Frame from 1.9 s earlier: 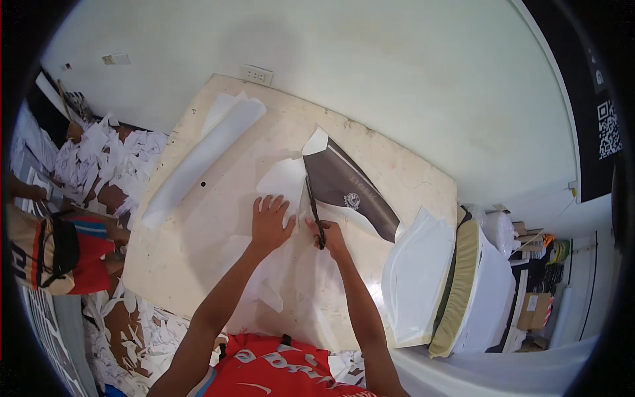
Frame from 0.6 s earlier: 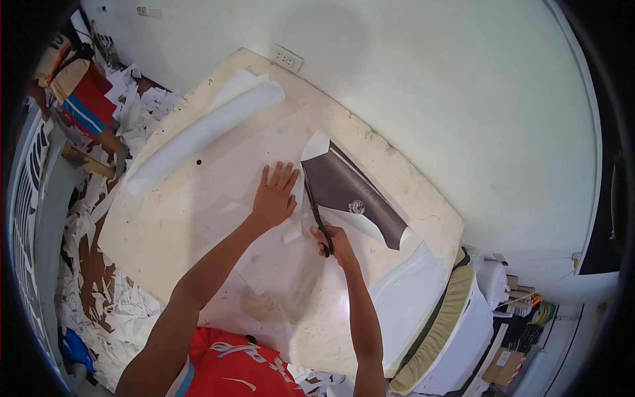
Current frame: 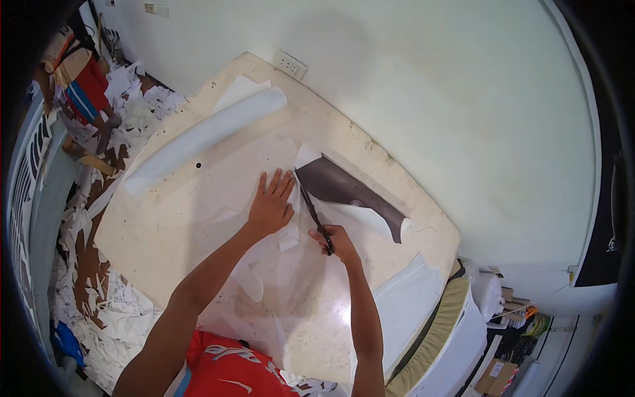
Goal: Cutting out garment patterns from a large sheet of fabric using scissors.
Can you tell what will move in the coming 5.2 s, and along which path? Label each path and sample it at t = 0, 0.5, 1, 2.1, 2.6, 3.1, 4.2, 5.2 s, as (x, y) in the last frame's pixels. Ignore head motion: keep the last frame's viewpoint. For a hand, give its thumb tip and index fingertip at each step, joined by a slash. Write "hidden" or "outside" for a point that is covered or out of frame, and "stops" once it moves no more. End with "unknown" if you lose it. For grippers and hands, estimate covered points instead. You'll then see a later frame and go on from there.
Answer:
black scissors: (316, 218) (292, 294) (280, 332) (277, 315) (283, 309) (300, 295) (303, 332) (306, 349)
dark pattern piece with round emblem: (347, 192) (340, 205) (326, 215) (329, 268) (329, 262) (329, 252) (336, 246) (330, 277)
white paper offcut: (250, 243) (228, 237) (207, 230) (225, 272) (226, 272) (224, 272) hidden hidden
left hand: (290, 205)/(292, 178) (171, 238)/(188, 227) (269, 235)/(283, 230) (273, 281)/(274, 280) (273, 282)/(275, 274) (270, 280)/(274, 266) (176, 363)/(167, 357) (297, 283)/(304, 276)
right hand: (309, 231)/(322, 241) (290, 323)/(299, 324) (267, 355)/(269, 354) (262, 332)/(270, 342) (270, 322)/(279, 333) (296, 312)/(311, 319) (295, 357)/(312, 356) (284, 367)/(292, 372)

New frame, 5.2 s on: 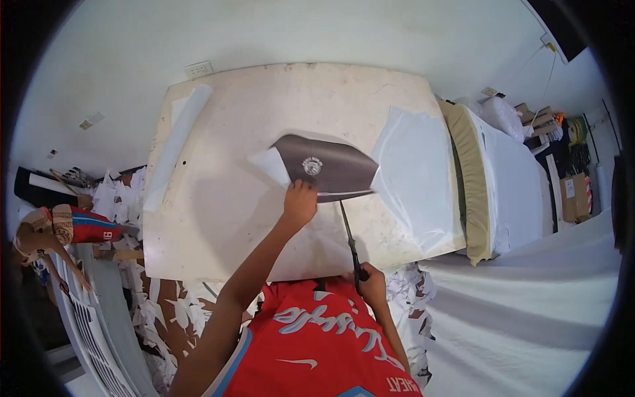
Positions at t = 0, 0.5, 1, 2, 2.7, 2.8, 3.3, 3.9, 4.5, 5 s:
black scissors: (352, 245) (322, 265) (288, 255) (272, 249) (281, 241) (283, 240) (283, 229) (286, 224) (281, 219) (277, 215)
dark pattern piece with round emblem: (322, 168) (316, 191) (302, 184) (288, 169) (299, 177) (301, 177) (298, 176) (294, 166) (295, 164) (293, 159)
left hand: (306, 195)/(307, 186) (277, 220)/(280, 213) (260, 220)/(257, 201) (261, 218)/(255, 198) (264, 218)/(253, 196) (264, 218)/(252, 195) (264, 220)/(246, 191) (263, 211)/(242, 187) stops
right hand: (345, 275)/(357, 277) (323, 290)/(338, 290) (291, 280)/(303, 286) (269, 269)/(284, 281) (289, 258)/(307, 264) (291, 257)/(308, 262) (293, 245)/(309, 247) (298, 242)/(316, 243) (297, 239)/(315, 239) (294, 236)/(311, 235)

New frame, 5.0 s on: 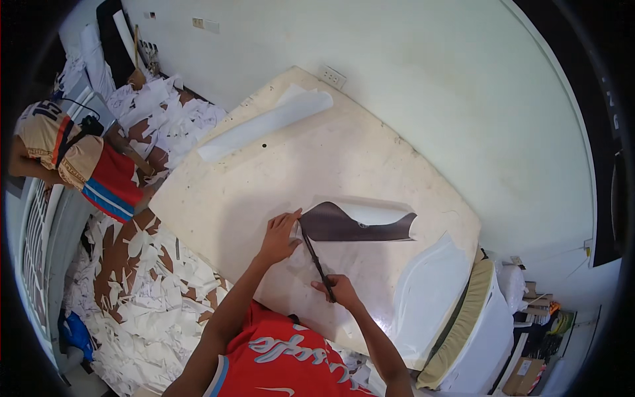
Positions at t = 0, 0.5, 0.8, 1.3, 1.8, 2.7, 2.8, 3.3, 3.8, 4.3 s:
black scissors: (316, 260) (318, 262) (344, 306) (366, 318) (348, 305) (350, 310) stops
dark pattern piece with round emblem: (355, 222) (355, 215) (355, 215) (355, 215) (358, 212) (425, 292) (450, 289) (461, 310) (420, 300) (432, 300)
left hand: (298, 243)/(299, 210) (289, 252)/(290, 216) (243, 289)/(243, 278) (231, 307)/(230, 296) (342, 239)/(347, 225) (436, 271)/(441, 248) (460, 269)/(460, 255) (450, 284)/(463, 290) (393, 280)/(405, 283) (415, 302)/(428, 295)
right hand: (312, 283)/(325, 292) (316, 287)/(330, 295) (334, 332)/(347, 335) (349, 345)/(361, 350) (346, 330)/(356, 320) (444, 307)/(464, 287) (468, 309)/(491, 289) (452, 352)/(467, 342) (397, 348)/(409, 338) (409, 337)/(422, 333)

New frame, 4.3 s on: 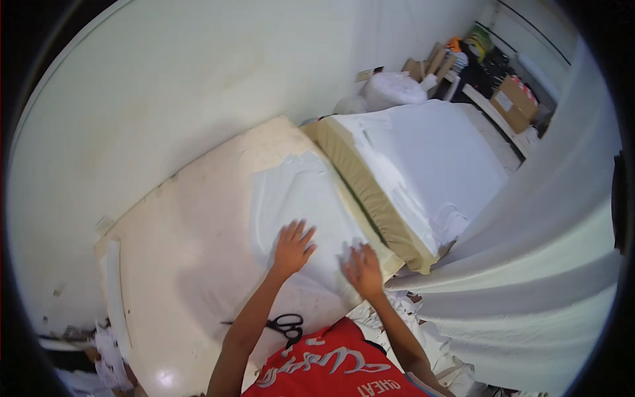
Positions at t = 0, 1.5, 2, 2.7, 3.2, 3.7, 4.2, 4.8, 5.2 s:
black scissors: (271, 325) (271, 325) (271, 319) (316, 343) (248, 360) (237, 359) (231, 358) (238, 357) (238, 364)
dark pattern piece with round emblem: (317, 223) (309, 234) stops
dark pattern piece with Philippine flag: hidden (146, 320) (197, 315) (203, 289) (206, 287) (196, 288) (192, 288) (198, 287) (206, 293)
left hand: (309, 245)/(310, 227) (180, 330)/(163, 327) (196, 321)/(188, 308) (213, 312)/(204, 301) (210, 328)/(198, 313) (211, 328)/(197, 315) (210, 328)/(196, 316) (211, 325)/(197, 313) (215, 333)/(207, 330)
right hand: (348, 267)/(354, 249) (296, 312)/(290, 303) (307, 331)/(300, 318) (325, 365)/(335, 363) (262, 379)/(275, 376) (247, 379)/(262, 380) (237, 372)/(254, 374) (251, 372)/(266, 375) (264, 372)/(282, 373)

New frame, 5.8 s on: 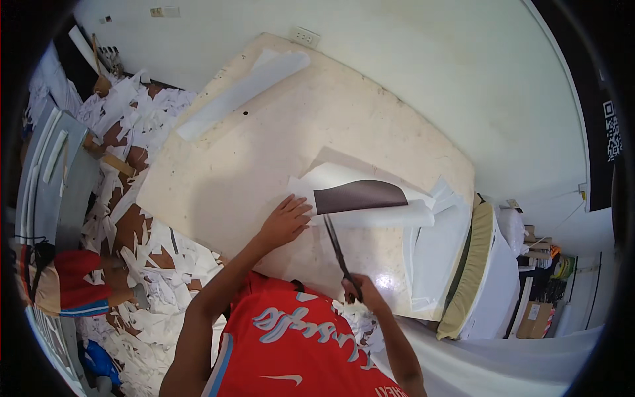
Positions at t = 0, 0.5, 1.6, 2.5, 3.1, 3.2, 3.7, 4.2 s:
black scissors: (340, 259) (342, 262) (324, 253) (320, 233) (314, 209) (311, 208) (313, 212) (353, 271)
dark pattern piece with Philippine flag: (361, 197) (360, 200) (356, 195) (352, 188) (352, 178) (352, 175) (343, 175) (355, 193)
left hand: (306, 227)/(306, 223) (302, 227)/(306, 226) (298, 219)/(306, 214) (298, 214)/(303, 212) (297, 212)/(301, 210) (296, 212)/(301, 209) (289, 221)/(293, 214) (337, 230)/(351, 225)
right hand: (342, 281)/(345, 289) (340, 288)/(342, 293) (317, 267)/(323, 276) (312, 246)/(320, 259) (307, 227)/(316, 240) (306, 224)/(316, 237) (309, 238)/(319, 246) (339, 296)/(343, 300)

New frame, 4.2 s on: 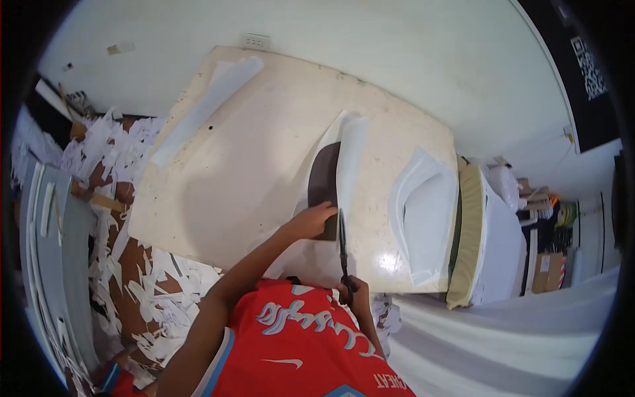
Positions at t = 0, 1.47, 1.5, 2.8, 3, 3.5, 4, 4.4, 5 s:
black scissors: (344, 258) (335, 263) (335, 263) (336, 250) (336, 247) (330, 244) (329, 234) (327, 237) (311, 217)
dark pattern piece with Philippine flag: (331, 182) (334, 179) (334, 179) (318, 169) (312, 167) (326, 166) (326, 179) (323, 173) (326, 157)
left hand: (321, 221)/(334, 213) (322, 211)/(336, 203) (322, 212)/(335, 203) (311, 223)/(307, 199) (310, 225)/(308, 199) (316, 214)/(315, 209) (297, 213)/(295, 188) stops
right hand: (335, 285)/(341, 289) (330, 284)/(338, 293) (330, 284)/(337, 293) (326, 257)/(337, 267) (325, 252)/(336, 262) (325, 258)/(336, 267) (326, 253)/(338, 261) (319, 250)/(330, 260) (301, 225)/(311, 240)

